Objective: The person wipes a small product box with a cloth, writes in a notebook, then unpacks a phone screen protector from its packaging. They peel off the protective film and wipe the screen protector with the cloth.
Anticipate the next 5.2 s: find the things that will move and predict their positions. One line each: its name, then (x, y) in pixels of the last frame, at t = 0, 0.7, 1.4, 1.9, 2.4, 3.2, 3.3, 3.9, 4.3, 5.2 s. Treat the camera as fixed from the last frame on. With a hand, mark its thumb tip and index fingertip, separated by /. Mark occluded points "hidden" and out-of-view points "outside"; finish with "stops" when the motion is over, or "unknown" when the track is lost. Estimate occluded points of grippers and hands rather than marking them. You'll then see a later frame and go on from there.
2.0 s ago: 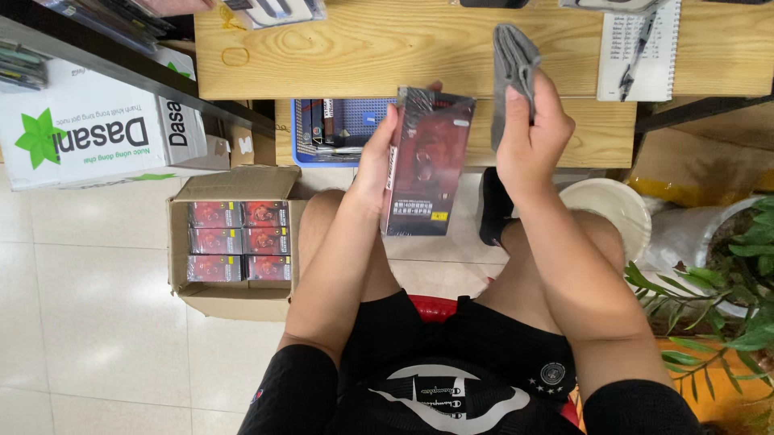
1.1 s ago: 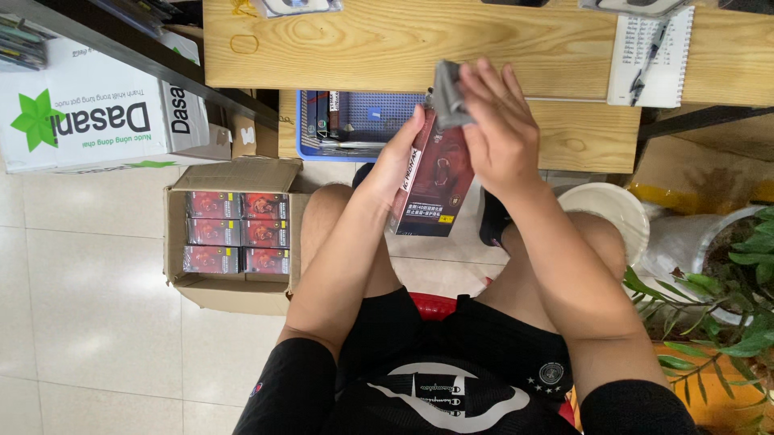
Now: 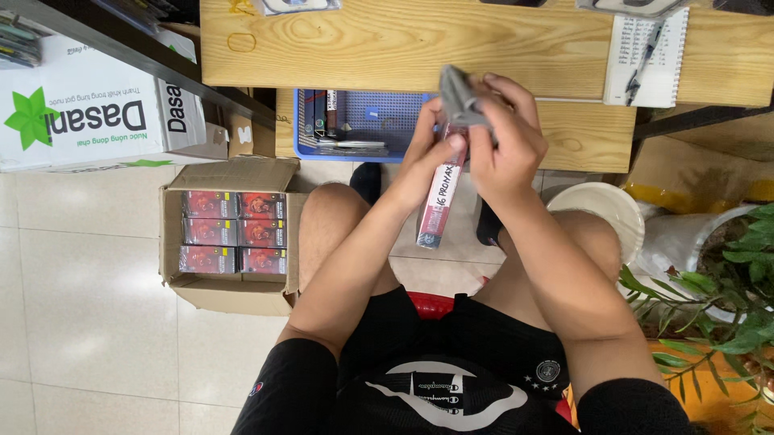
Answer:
red and black product box: (441, 184) (439, 165) (431, 158) (417, 128) (421, 127) (399, 68) (382, 40) (354, 33) stops
gray cloth: (461, 99) (443, 101) (471, 99) (543, 69) (546, 48) stops
spiral notebook: (645, 58) (645, 58) (645, 58) (645, 58) (645, 58) (645, 58) (645, 58) (645, 58) (662, 80) (441, 90)
ballpoint pen: (642, 63) (642, 63) (642, 63) (642, 63) (642, 63) (642, 63) (642, 63) (642, 63) (697, 86) (548, 101)
left hand: (460, 139)/(457, 107) (408, 114)/(459, 118) (415, 113)/(406, 60) (397, 96)/(377, 57) (404, 98)/(381, 55) (426, 120)/(364, 81) (404, 95)/(342, 49) (385, 72)/(328, 41) (363, 243)/(345, 201) (390, 84)/(464, 52)
right hand: (485, 108)/(475, 92) (460, 111)/(452, 96) (484, 108)/(477, 95) (559, 45)/(571, 27) (516, 66)/(525, 52) (417, 142)/(415, 117) (418, 144)/(427, 102) (601, 119)/(631, 71) (683, 121)/(679, 113) (593, 102)/(581, 92)

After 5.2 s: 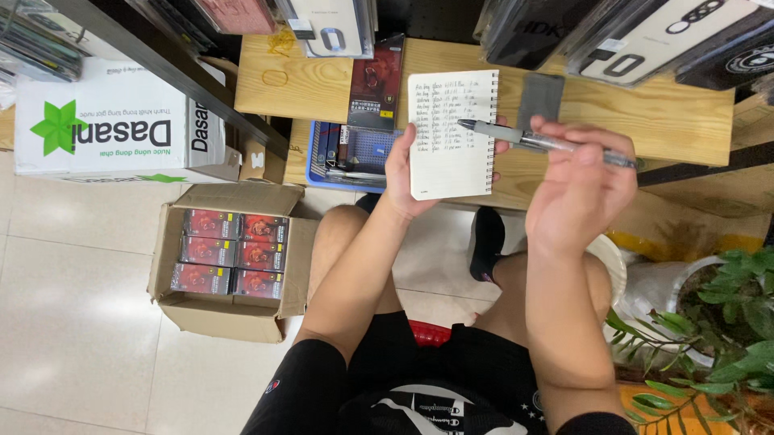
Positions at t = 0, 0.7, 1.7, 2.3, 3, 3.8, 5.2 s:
spiral notebook: (452, 134) (451, 139) (462, 149) (471, 149) (459, 132) (476, 145) (487, 163)
ballpoint pen: (550, 144) (551, 144) (535, 147) (535, 187) (484, 182) (510, 188) (516, 209)
left hand: (411, 126)/(473, 105) (426, 131)/(472, 112) (435, 137)/(481, 129) (438, 133)/(474, 134) (420, 106)/(480, 106) (432, 133)/(477, 136) (450, 156)/(487, 157)
right hand: (583, 149)/(573, 141) (577, 118)/(562, 102) (556, 123)/(557, 97) (604, 157)/(517, 166) (463, 188)/(463, 162) (484, 178)/(486, 162) (473, 184)/(484, 190)

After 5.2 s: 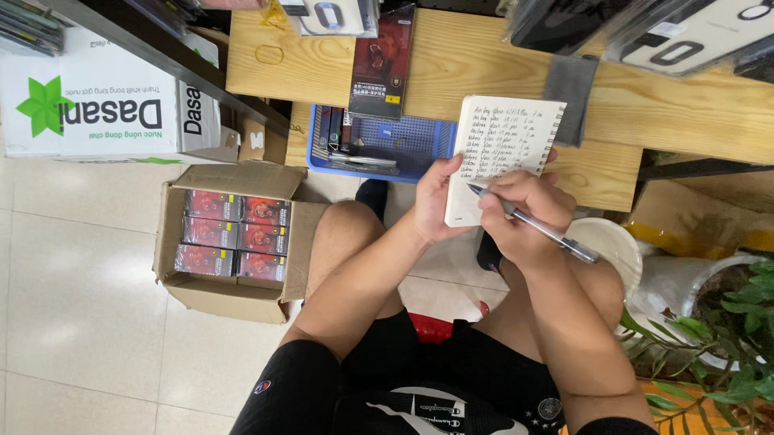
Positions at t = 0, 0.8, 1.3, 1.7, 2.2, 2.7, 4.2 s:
ballpoint pen: (532, 222) (513, 230) (515, 229) (517, 229) (519, 230) (521, 231) (528, 228)
right hand: (485, 190)/(497, 196) (468, 189)/(478, 203) (473, 191)/(482, 207) (475, 189)/(487, 208) (475, 190)/(488, 211) (476, 188)/(493, 212) (482, 186)/(497, 206)

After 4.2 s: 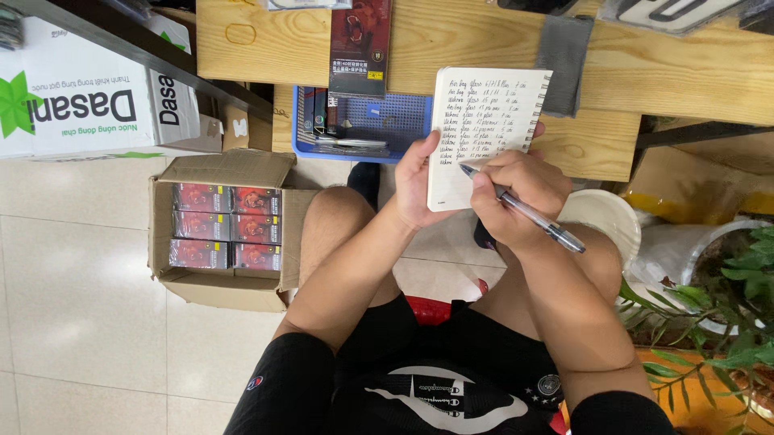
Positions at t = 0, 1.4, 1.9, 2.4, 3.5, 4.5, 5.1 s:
ballpoint pen: (522, 208) (516, 208) (519, 209) (520, 207) (543, 198) (540, 204) (544, 206)
right hand: (473, 166)/(489, 187) (470, 166)/(482, 184) (474, 164)/(488, 188) (477, 163)/(494, 192) (493, 160)/(510, 186) (482, 166)/(500, 187) (494, 168)/(509, 192)

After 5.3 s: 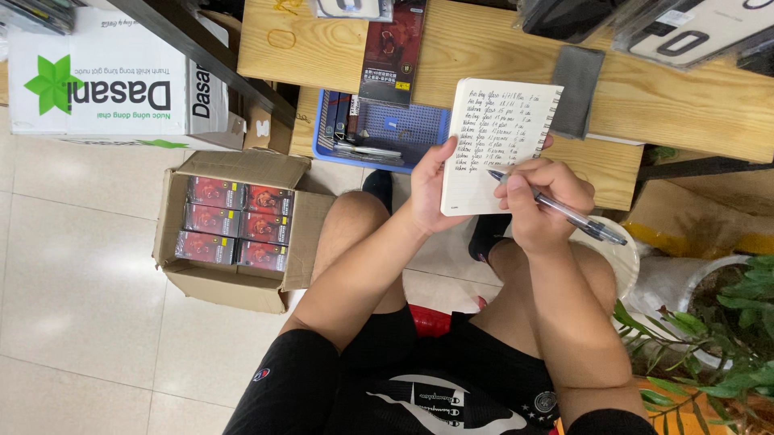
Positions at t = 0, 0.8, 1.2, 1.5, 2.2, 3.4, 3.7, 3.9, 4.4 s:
spiral notebook: (498, 146) (493, 131) (497, 132) (500, 133) (495, 138) (503, 151) (495, 154) (496, 156) (493, 149)
ballpoint pen: (558, 208) (549, 189) (552, 194) (557, 192) (556, 201) (564, 207) (556, 208) (546, 222) (541, 219)
left hand: (455, 135)/(497, 134) (449, 120)/(491, 114) (452, 120)/(495, 118) (457, 120)/(497, 118) (455, 132)/(488, 131) (465, 141)/(504, 140) (452, 142)/(498, 130) (456, 138)/(519, 118) (447, 136)/(516, 108)
right hand: (514, 172)/(522, 192) (501, 155)/(508, 164) (504, 157)/(513, 171) (510, 160)/(516, 174) (506, 170)/(515, 179) (510, 175)/(525, 193) (503, 175)/(514, 194) (496, 186)/(507, 199) (497, 175)/(504, 191)

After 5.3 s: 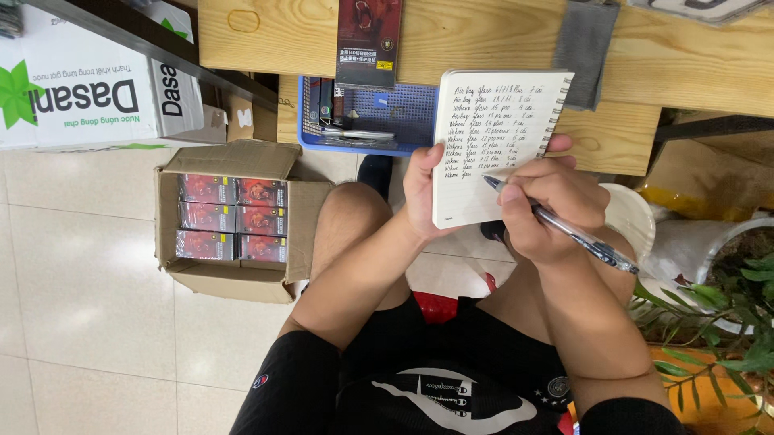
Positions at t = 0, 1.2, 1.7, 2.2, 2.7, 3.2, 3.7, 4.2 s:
spiral notebook: (499, 147) (492, 145) (491, 145) (490, 144) (491, 145) (486, 143) stops
left hand: (447, 139)/(525, 102) (443, 136)/(523, 96) (441, 132)/(519, 94) (441, 131)/(512, 94) (441, 130)/(511, 94) (437, 125)/(506, 92) (431, 126)/(504, 89) (431, 125)/(503, 86)

